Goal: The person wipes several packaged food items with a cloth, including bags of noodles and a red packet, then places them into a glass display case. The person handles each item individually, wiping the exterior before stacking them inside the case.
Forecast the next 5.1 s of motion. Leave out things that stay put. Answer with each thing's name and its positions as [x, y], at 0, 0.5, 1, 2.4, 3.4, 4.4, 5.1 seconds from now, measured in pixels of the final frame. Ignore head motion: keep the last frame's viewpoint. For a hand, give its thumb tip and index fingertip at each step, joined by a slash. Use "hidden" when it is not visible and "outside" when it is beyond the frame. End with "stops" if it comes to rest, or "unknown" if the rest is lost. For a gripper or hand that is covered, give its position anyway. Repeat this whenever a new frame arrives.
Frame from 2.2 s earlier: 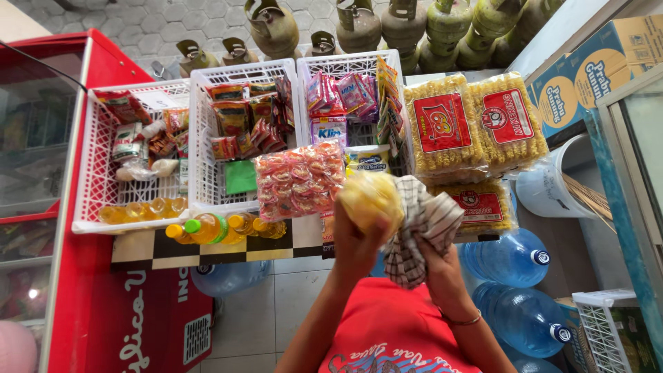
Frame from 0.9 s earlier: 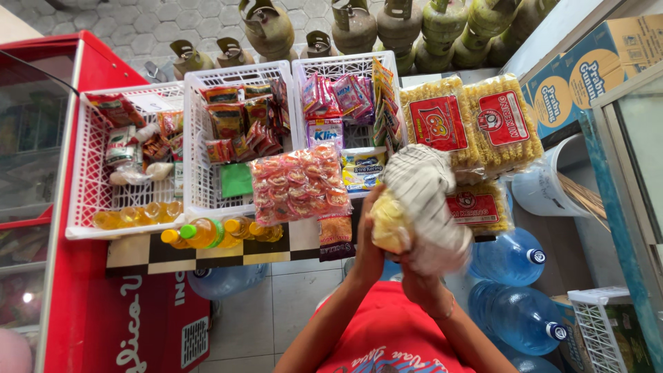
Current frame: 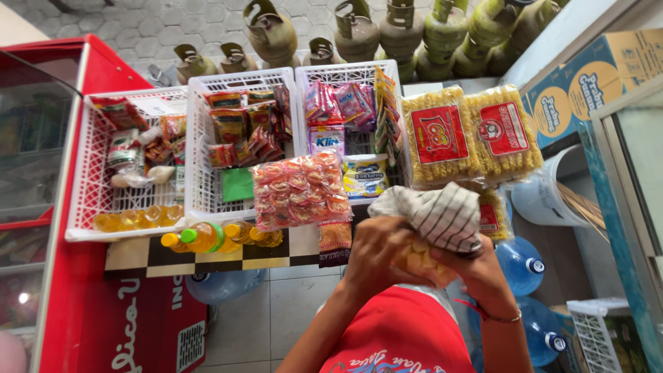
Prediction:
clear bag of yellow crackers: [420, 259] [398, 239] hidden [389, 223] [359, 223] [414, 229] [366, 218]
checkered cloth: [435, 216] [515, 213] [373, 232] [376, 253] [391, 233] [451, 227] [401, 234]
left hand: [430, 280]/[405, 229] [406, 250]/[390, 222] [379, 236]/[376, 226] [386, 244]/[379, 220] [354, 222]/[355, 210] [430, 276]/[411, 228] [365, 230]/[373, 206]
right hand: [434, 254]/[433, 232] [539, 242]/[528, 230] [387, 276]/[382, 253] [383, 274]/[390, 237] [382, 268]/[389, 231] [443, 237]/[434, 213] [385, 279]/[386, 259]

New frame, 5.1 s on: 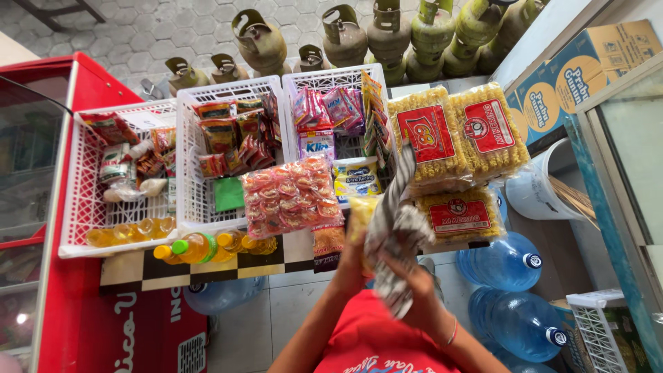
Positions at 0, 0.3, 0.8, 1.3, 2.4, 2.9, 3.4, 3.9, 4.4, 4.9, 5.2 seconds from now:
clear bag of yellow crackers: [362, 218] [384, 236] [383, 215] [386, 220] [360, 210] [352, 208] [388, 231] [411, 245] [380, 234] [380, 241] [381, 233]
checkered cloth: [396, 233] [405, 199] [404, 212] [432, 239] [396, 226] [386, 230] [427, 240] [425, 204] [433, 259] [421, 215] [421, 232]
left hand: [361, 230]/[369, 205] [384, 232]/[388, 209] [373, 227]/[366, 192] [383, 223]/[386, 203] [363, 226]/[362, 211] [351, 216]/[358, 210] [384, 227]/[378, 218] [406, 243]/[398, 222] [359, 217]/[369, 209] [386, 232]/[388, 226] [368, 225]/[361, 204]
right hand: [380, 277]/[381, 258] [395, 234]/[397, 205] [388, 260]/[397, 254] [399, 245]/[414, 251] [385, 272]/[384, 252] [385, 279]/[385, 248] [416, 252]/[404, 245] [442, 255]/[426, 231] [403, 275]/[414, 267] [409, 241]/[406, 229] [396, 267]/[391, 264]

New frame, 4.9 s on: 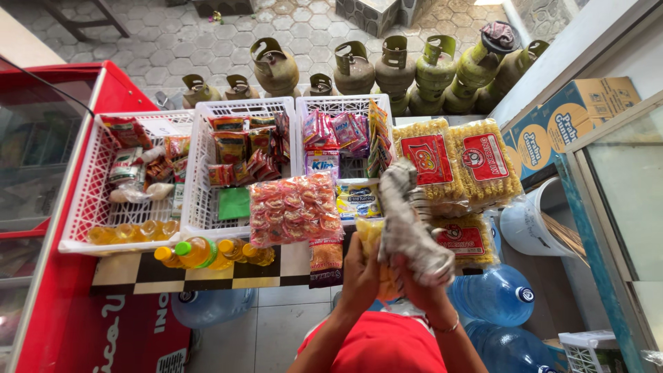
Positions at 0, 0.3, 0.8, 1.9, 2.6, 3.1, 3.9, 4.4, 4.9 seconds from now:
clear bag of yellow crackers: [375, 252] [377, 242] [360, 236] [327, 235] [356, 267] [430, 280] [608, 297] [614, 295] [611, 285]
checkered cloth: [411, 228] [411, 245] [407, 260] [378, 257] [352, 254] stops
left hand: [380, 243]/[381, 237] [364, 234]/[357, 214] [375, 249]/[348, 217] [302, 226]/[318, 211] [335, 249]/[337, 239] [462, 278]/[445, 250] outside/[657, 291] [656, 314]/outside [651, 328]/[652, 295]
right hand: [401, 252]/[398, 241] [389, 280]/[384, 277] [395, 280]/[391, 269] [376, 249]/[382, 233] [364, 289]/[368, 252] [449, 318]/[444, 302] outside outside outside

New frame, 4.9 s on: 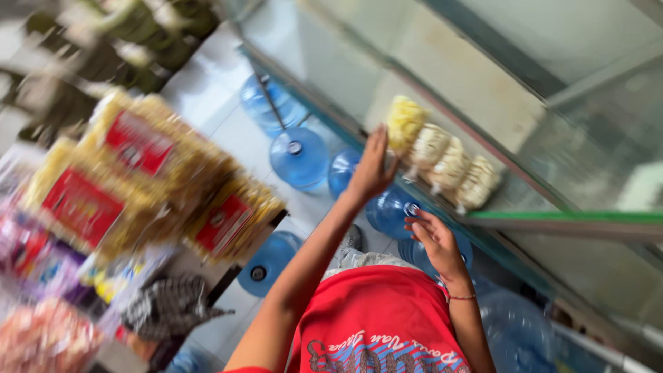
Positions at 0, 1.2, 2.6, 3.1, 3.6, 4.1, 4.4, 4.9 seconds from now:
checkered cloth: [171, 308] [145, 290] [143, 286] [115, 297] [158, 236] [115, 364] [102, 346] outside
red and orange food packet: hidden [104, 321] [78, 275] [99, 277] [31, 339] [50, 328] outside outside
left hand: [398, 154]/[383, 126] [132, 308]/[108, 322] [119, 282]/[114, 262] [145, 294]/[150, 270] [130, 315]/[68, 308] [86, 346]/[51, 334] outside/[36, 333] outside/[70, 350]
right hand: [416, 225]/[413, 211] [162, 306]/[155, 295] [178, 308]/[157, 297] [160, 325]/[124, 315] [183, 263]/[191, 241] [147, 296]/[147, 273] [102, 350]/[95, 318] outside

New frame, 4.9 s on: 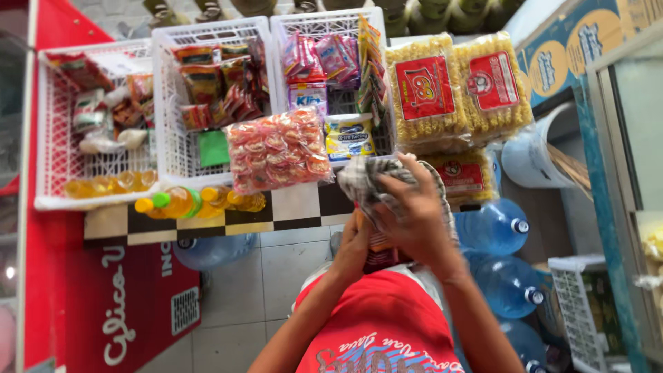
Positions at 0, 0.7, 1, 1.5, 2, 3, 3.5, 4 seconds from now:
checkered cloth: [388, 189] [371, 187] [362, 215] [361, 194] [387, 138] [424, 187] [481, 161] [361, 192]
red and orange food packet: [373, 236] [373, 234] [346, 171] [349, 154] [400, 193] [384, 207] [368, 204] hidden
left hand: [367, 214]/[378, 206] [357, 210]/[380, 205] [323, 185]/[353, 182] [337, 206]/[353, 187] [398, 234]/[389, 183] [362, 202]/[379, 200] [353, 205]/[365, 194] [369, 221]/[377, 214]
right hand: [379, 211]/[386, 180] [377, 191]/[376, 165] [356, 257]/[344, 229] [343, 244]/[340, 217] [428, 201]/[397, 184] [406, 197]/[412, 190] [580, 219]/[515, 156] [372, 254]/[379, 214]

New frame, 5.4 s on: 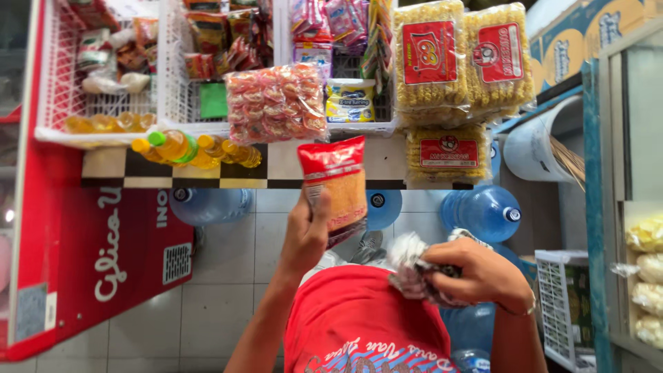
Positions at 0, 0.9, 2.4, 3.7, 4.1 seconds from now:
checkered cloth: [425, 269] [331, 215] [450, 257] [379, 174] [409, 205]
red and orange food packet: [335, 190] [301, 197] [418, 203] [367, 237] [387, 175]
left hand: [325, 197]/[334, 186] [313, 227]/[323, 202] [388, 220]/[345, 166] [357, 195]/[381, 183] [357, 225]/[369, 164]
right hand: [434, 276]/[428, 269] [341, 187]/[358, 153] [435, 209]/[429, 186] [375, 174]/[370, 143] [374, 240]/[392, 184]

